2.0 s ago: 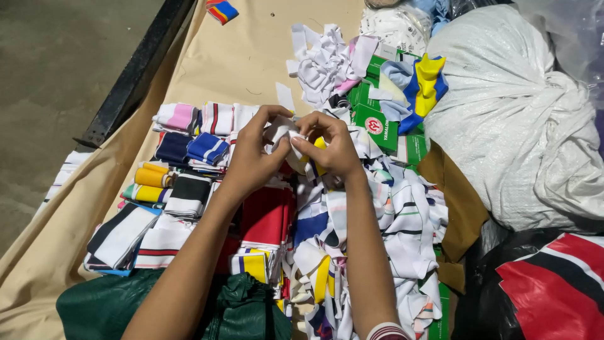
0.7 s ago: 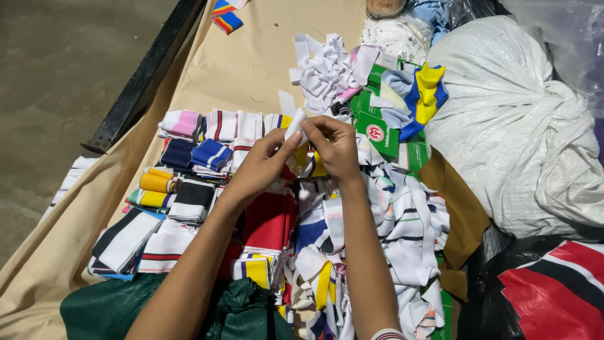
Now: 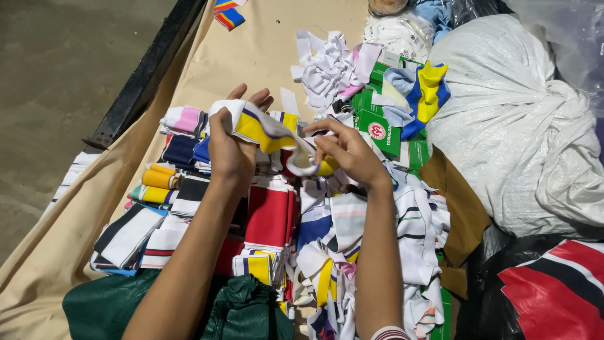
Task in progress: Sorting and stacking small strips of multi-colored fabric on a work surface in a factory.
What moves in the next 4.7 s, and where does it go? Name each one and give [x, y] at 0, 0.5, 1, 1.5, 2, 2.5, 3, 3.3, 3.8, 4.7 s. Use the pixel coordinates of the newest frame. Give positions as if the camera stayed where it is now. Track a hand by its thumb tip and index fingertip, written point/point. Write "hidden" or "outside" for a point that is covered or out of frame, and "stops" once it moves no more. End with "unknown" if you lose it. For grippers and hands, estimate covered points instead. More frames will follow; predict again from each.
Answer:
white and yellow fabric strip with purple stripe: [274, 137] [276, 140] [260, 137] [252, 129] [258, 129] [258, 124] [261, 133] [268, 147] [282, 137] [289, 142]
left hand: [225, 109]/[246, 86] [221, 106]/[246, 83] [183, 110]/[198, 82] [186, 111]/[200, 87] [214, 101]/[242, 76] [168, 111]/[180, 85] [183, 98]/[197, 76] [235, 99]/[262, 85] [280, 127]/[291, 96] [320, 173]/[304, 117]
right hand: [317, 139]/[304, 131] [291, 151]/[293, 147] [316, 132]/[304, 128] [326, 113]/[320, 121] [295, 163]/[283, 139] [324, 123]/[331, 134] [328, 115]/[335, 106] [311, 119]/[317, 106] [293, 125]/[300, 113] [293, 121]/[305, 117]

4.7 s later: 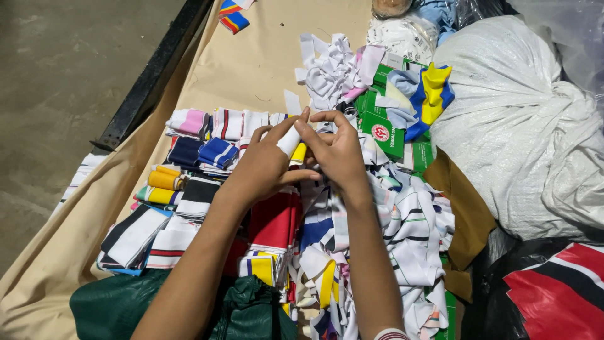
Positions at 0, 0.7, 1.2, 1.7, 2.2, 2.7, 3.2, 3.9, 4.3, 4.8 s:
white and yellow fabric strip with purple stripe: [293, 145] [296, 141] [303, 148] [298, 144] [320, 148] [298, 141] [265, 133] [294, 139] [292, 140] [280, 125]
left hand: [324, 176]/[309, 121] [324, 168]/[314, 115] [303, 155]/[318, 122] [284, 131]/[310, 130] [318, 167]/[308, 161] [275, 122]/[316, 161] [254, 108]/[281, 105] [293, 110]/[302, 120] [307, 133]/[315, 155] [278, 119]/[274, 114]
right hand: [297, 125]/[309, 121] [307, 123]/[308, 114] [304, 127]/[307, 115] [310, 134]/[313, 108] [352, 120]/[355, 103] [308, 136]/[305, 123] [284, 166]/[273, 151] [302, 132]/[297, 120] [302, 131]/[302, 109] [298, 127]/[300, 123]

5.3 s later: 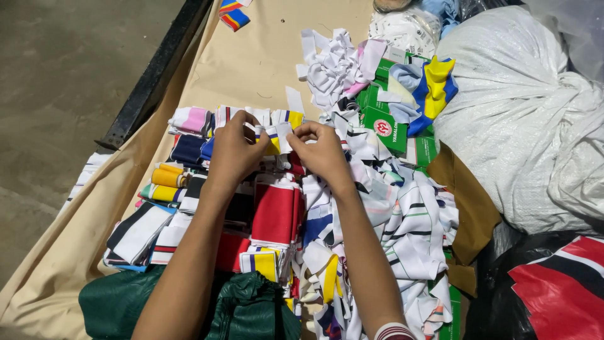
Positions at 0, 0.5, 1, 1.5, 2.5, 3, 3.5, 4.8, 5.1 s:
white and yellow fabric strip with purple stripe: [276, 140] [291, 149] [291, 152] [287, 149] [294, 149] [289, 153] [286, 157] [282, 153] [282, 152]
left hand: [263, 134]/[257, 127] [290, 152]/[286, 144] [291, 150]/[288, 148] [286, 143]/[282, 142] [292, 147]/[289, 151] [285, 159]/[272, 141] [277, 163]/[287, 152] [295, 155]/[296, 152] [301, 153]/[302, 150]
right hand: [288, 136]/[293, 135] [299, 137]/[299, 136] [316, 146]/[318, 152] [296, 152]/[296, 171] [296, 139]/[297, 141] [293, 146]/[292, 137] [288, 138]/[292, 134] [309, 168]/[309, 154] [328, 153]/[324, 146]

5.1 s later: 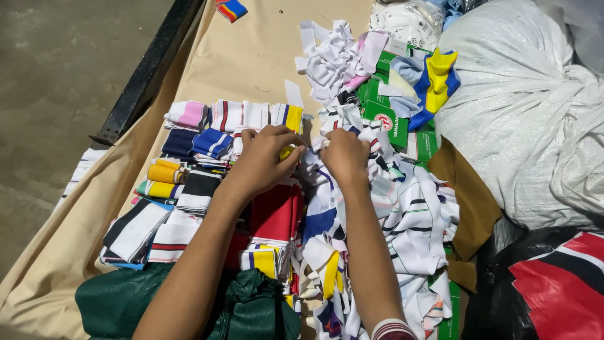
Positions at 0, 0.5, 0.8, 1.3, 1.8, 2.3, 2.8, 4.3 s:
black, red and white patterned fabric strip: hidden [321, 131] [321, 123] [309, 133] [310, 134] [312, 174] [343, 116] [286, 123]
left hand: [303, 150]/[304, 146] [322, 153]/[311, 111] [303, 142]/[314, 130] [296, 128]/[314, 121] [292, 122]/[299, 127] [309, 173]/[319, 181] [346, 164]/[335, 174] [268, 114]/[297, 136]
right hand: [330, 149]/[326, 142] [316, 108]/[321, 126] [354, 96]/[343, 111] [326, 111]/[306, 105] [327, 147]/[325, 145] [325, 137]/[328, 134] [383, 94]/[394, 100] [317, 158]/[320, 152]

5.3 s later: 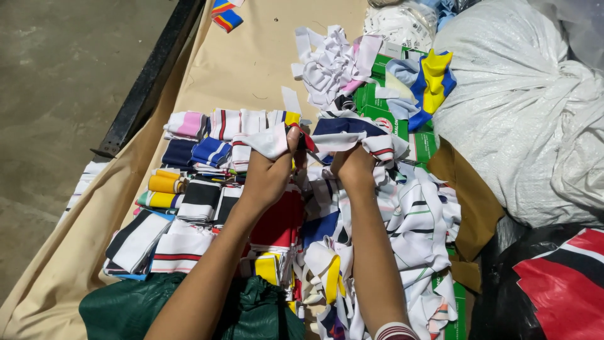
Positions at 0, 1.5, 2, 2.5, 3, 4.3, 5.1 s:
black, red and white patterned fabric strip: [300, 142] [326, 156] [272, 141] [320, 140] [287, 149] [281, 185] [307, 134]
left hand: [301, 129]/[310, 158] [319, 184]/[315, 152] [261, 130]/[258, 162] [302, 154]/[299, 169] [241, 146]/[237, 162] [264, 165]/[262, 178] [294, 135]/[300, 129]
right hand: [333, 148]/[344, 153] [327, 171]/[319, 145] [312, 168]/[332, 157] [344, 108]/[330, 111] [376, 110]/[373, 113] [406, 113]/[393, 114] [329, 111]/[325, 104]

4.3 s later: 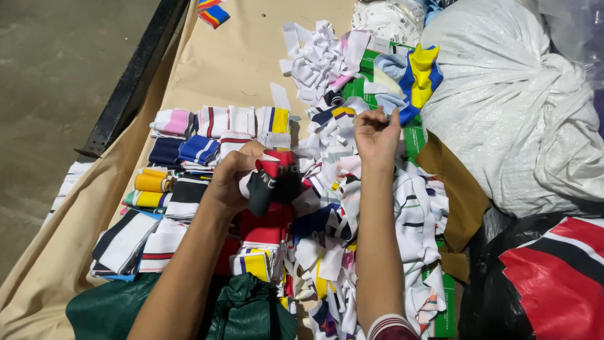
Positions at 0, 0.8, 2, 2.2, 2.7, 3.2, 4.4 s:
black, red and white patterned fabric strip: [272, 181] [297, 129] [291, 129] [276, 131] [291, 149] [334, 116] [409, 106]
left hand: [254, 162]/[253, 174] [283, 130]/[289, 125] [281, 120]/[290, 113] [261, 118]/[266, 107] [240, 120]/[278, 95] [304, 140]/[305, 138] [292, 148]/[296, 127]
right hand: [396, 107]/[383, 109] [318, 106]/[314, 99] [310, 114]/[305, 98] [295, 138]/[293, 140] [296, 151]/[286, 110] [369, 121]/[347, 66] [520, 198]/[470, 179]

